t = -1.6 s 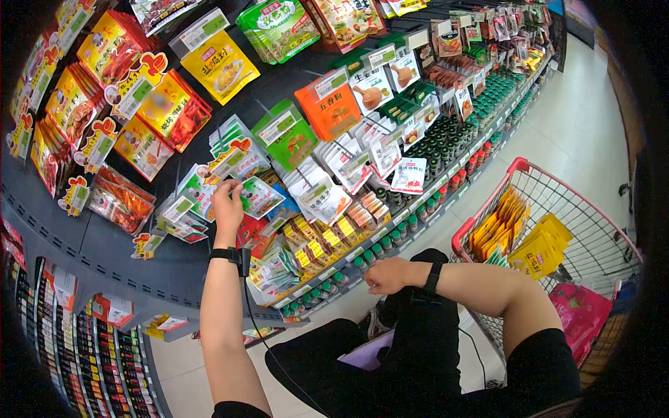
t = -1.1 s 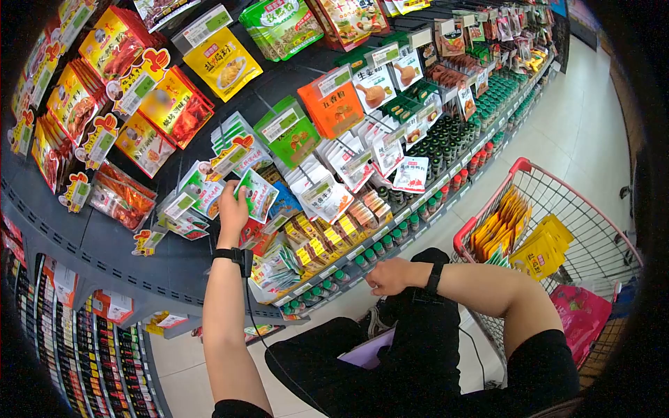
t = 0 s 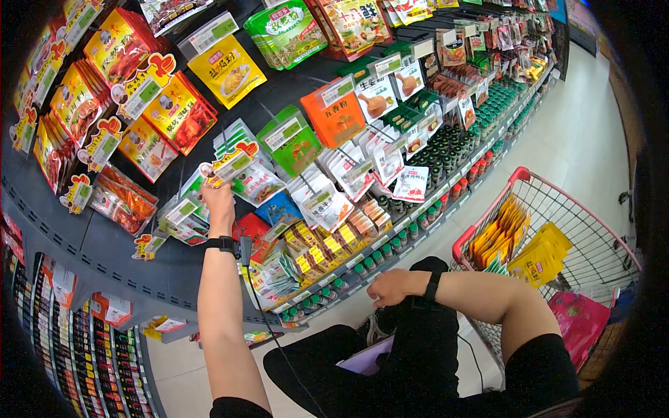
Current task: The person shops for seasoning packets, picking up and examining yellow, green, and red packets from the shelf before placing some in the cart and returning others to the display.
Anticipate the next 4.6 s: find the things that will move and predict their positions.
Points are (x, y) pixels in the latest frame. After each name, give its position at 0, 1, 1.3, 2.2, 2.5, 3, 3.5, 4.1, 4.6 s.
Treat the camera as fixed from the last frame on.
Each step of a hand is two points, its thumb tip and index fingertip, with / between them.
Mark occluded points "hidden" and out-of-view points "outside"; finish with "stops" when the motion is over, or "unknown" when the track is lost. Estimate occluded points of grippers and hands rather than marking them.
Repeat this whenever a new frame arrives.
green and white seasoning packet: (254, 183) (258, 183) (258, 178) (254, 169) stops
left hand: (231, 176)/(226, 166) (233, 168)/(226, 160) (235, 170)/(227, 164) (243, 171)/(228, 165) (255, 207)/(250, 203) (350, 361)/(352, 367) (377, 372)/(374, 371) (366, 346)/(363, 345) (352, 335)/(348, 339)
right hand: (376, 306)/(378, 297) (379, 311)/(379, 300) (380, 311)/(379, 300) (382, 313)/(381, 301) (384, 311)/(386, 300) (378, 313)/(381, 309) (375, 300)/(383, 292) (366, 293)/(372, 289) (485, 190)/(479, 196)

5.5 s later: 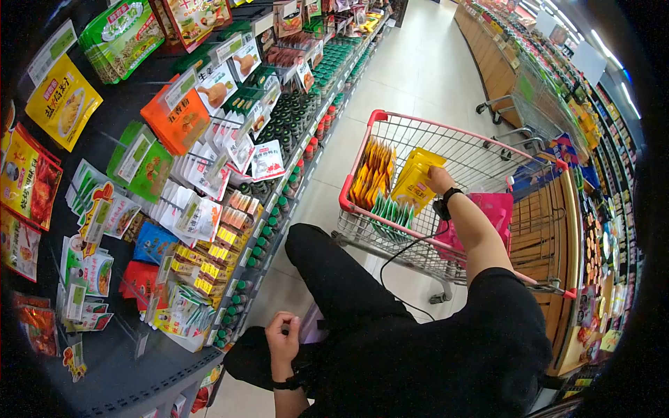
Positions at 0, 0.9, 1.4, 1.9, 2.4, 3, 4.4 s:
yellow salt baking powder packet: (415, 184) (297, 242) (254, 299) (280, 277) (270, 299) (198, 314) (58, 115)
left hand: (296, 318)/(294, 322) (287, 319)/(266, 307) (271, 336)/(252, 315) (289, 303)/(285, 296) (271, 313)/(272, 307) (222, 335)/(213, 324) (68, 142)/(75, 137)
right hand: (426, 181)/(428, 174) (341, 236)/(337, 226) (267, 267)/(272, 256) (264, 239)/(264, 238) (261, 225)/(261, 221) (265, 241)/(267, 240) (280, 256)/(279, 253)

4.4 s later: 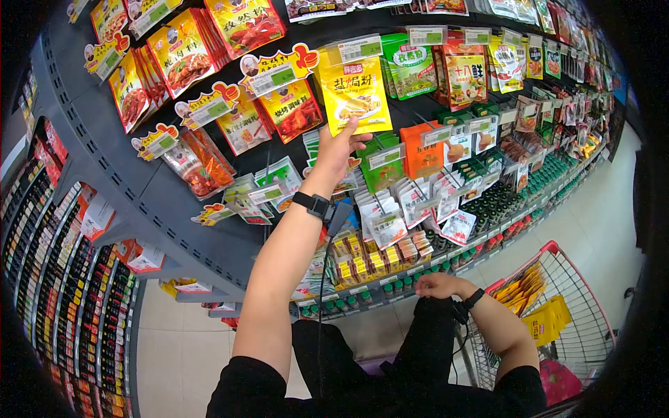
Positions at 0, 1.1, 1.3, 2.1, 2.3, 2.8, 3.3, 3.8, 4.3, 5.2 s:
left hand: (355, 116)/(358, 116) (357, 112)/(359, 109) (352, 104)/(355, 102) (345, 101)/(358, 99) (346, 103)/(356, 103) (340, 111)/(351, 110) (345, 291)/(348, 308) (352, 330)/(351, 336) (365, 328)/(364, 334) (350, 314)/(350, 320)
right hand: (419, 294)/(419, 292) (418, 298)/(418, 295) (418, 299)/(418, 293) (418, 301)/(418, 296) (417, 302)/(418, 297) (418, 303)/(419, 298) (415, 295)/(417, 298) (390, 368)/(374, 364) (398, 408)/(386, 400) (553, 326)/(556, 322)

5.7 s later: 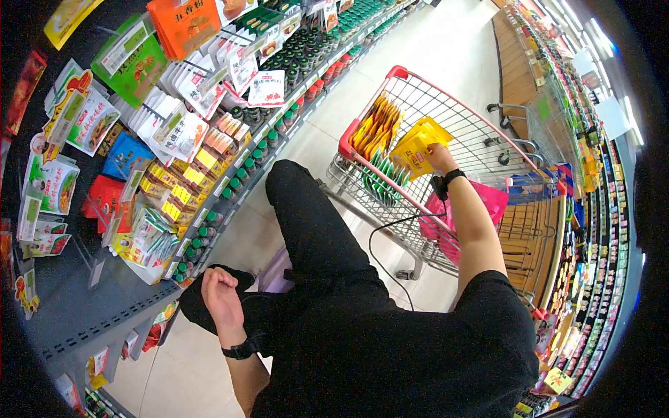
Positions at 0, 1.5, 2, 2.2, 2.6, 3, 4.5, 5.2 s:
yellow salt baking powder packet: (419, 147) (199, 304) (188, 265) (212, 259) (198, 267) (105, 32) hidden hidden
left hand: (213, 273)/(219, 282) (180, 340)/(196, 281) (165, 310)/(189, 244) (208, 282)/(219, 255) (211, 278)/(214, 267) (188, 282)/(205, 285) (187, 304)/(197, 308) (196, 307)/(203, 311)
right hand: (423, 154)/(427, 152) (206, 234)/(206, 232) (229, 270)/(226, 262) (242, 268)/(238, 263) (222, 263)/(223, 258) (142, 52)/(133, 47) unknown

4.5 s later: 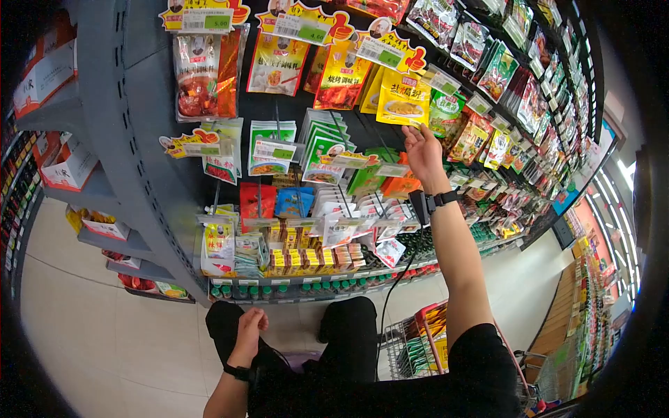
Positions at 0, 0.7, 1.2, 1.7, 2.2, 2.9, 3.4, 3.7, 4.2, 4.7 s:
yellow salt baking powder packet: (403, 98) (390, 94) stops
green and white seasoning packet: hidden hidden hidden (427, 366) (426, 366) (451, 344) (422, 317) (371, 305) (358, 315) (330, 281)
left hand: (260, 311)/(264, 320) (263, 319)/(265, 325) (309, 317)/(308, 328) (336, 323)/(334, 330) (339, 329)/(336, 335) (328, 333)/(327, 338) (326, 331)/(326, 335) (319, 330)/(335, 319) (335, 328)/(337, 329) (313, 306)/(314, 306)
right hand: (422, 126)/(414, 126) (457, 178)/(452, 179) (492, 301)/(487, 301) (434, 362)/(439, 356) (430, 357)/(429, 363) (459, 339)/(453, 342) (428, 303)/(421, 295) (372, 297)/(373, 282) (358, 309)/(355, 297) (345, 300)/(341, 297)

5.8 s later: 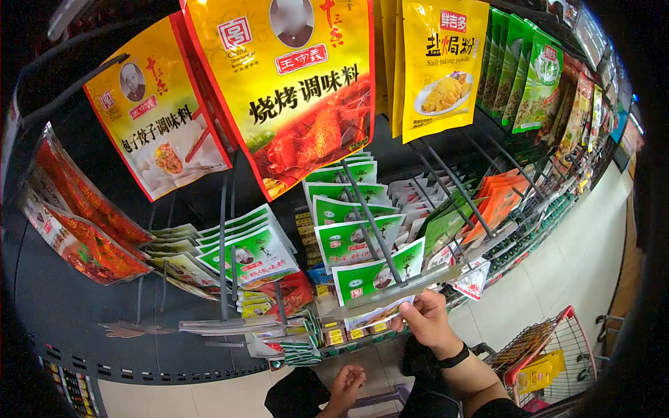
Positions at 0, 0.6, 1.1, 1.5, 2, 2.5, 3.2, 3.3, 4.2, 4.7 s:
green and white seasoning packet: (379, 284) (381, 291) (377, 283) (359, 251) stops
red and yellow barbecue seasoning packet: hidden hidden hidden hidden hidden hidden hidden (524, 367) outside outside
left hand: (362, 375)/(362, 372) (358, 379)/(359, 377) (359, 372)/(360, 373) (359, 378)/(360, 379) (375, 413)/outside outside outside outside outside outside
right hand: (401, 305)/(392, 299) (406, 311)/(397, 305) (405, 306)/(398, 299) (397, 299)/(403, 283) (449, 395)/(447, 394) (517, 408)/(512, 406) (527, 375)/(524, 367) (525, 374)/(523, 366) outside outside

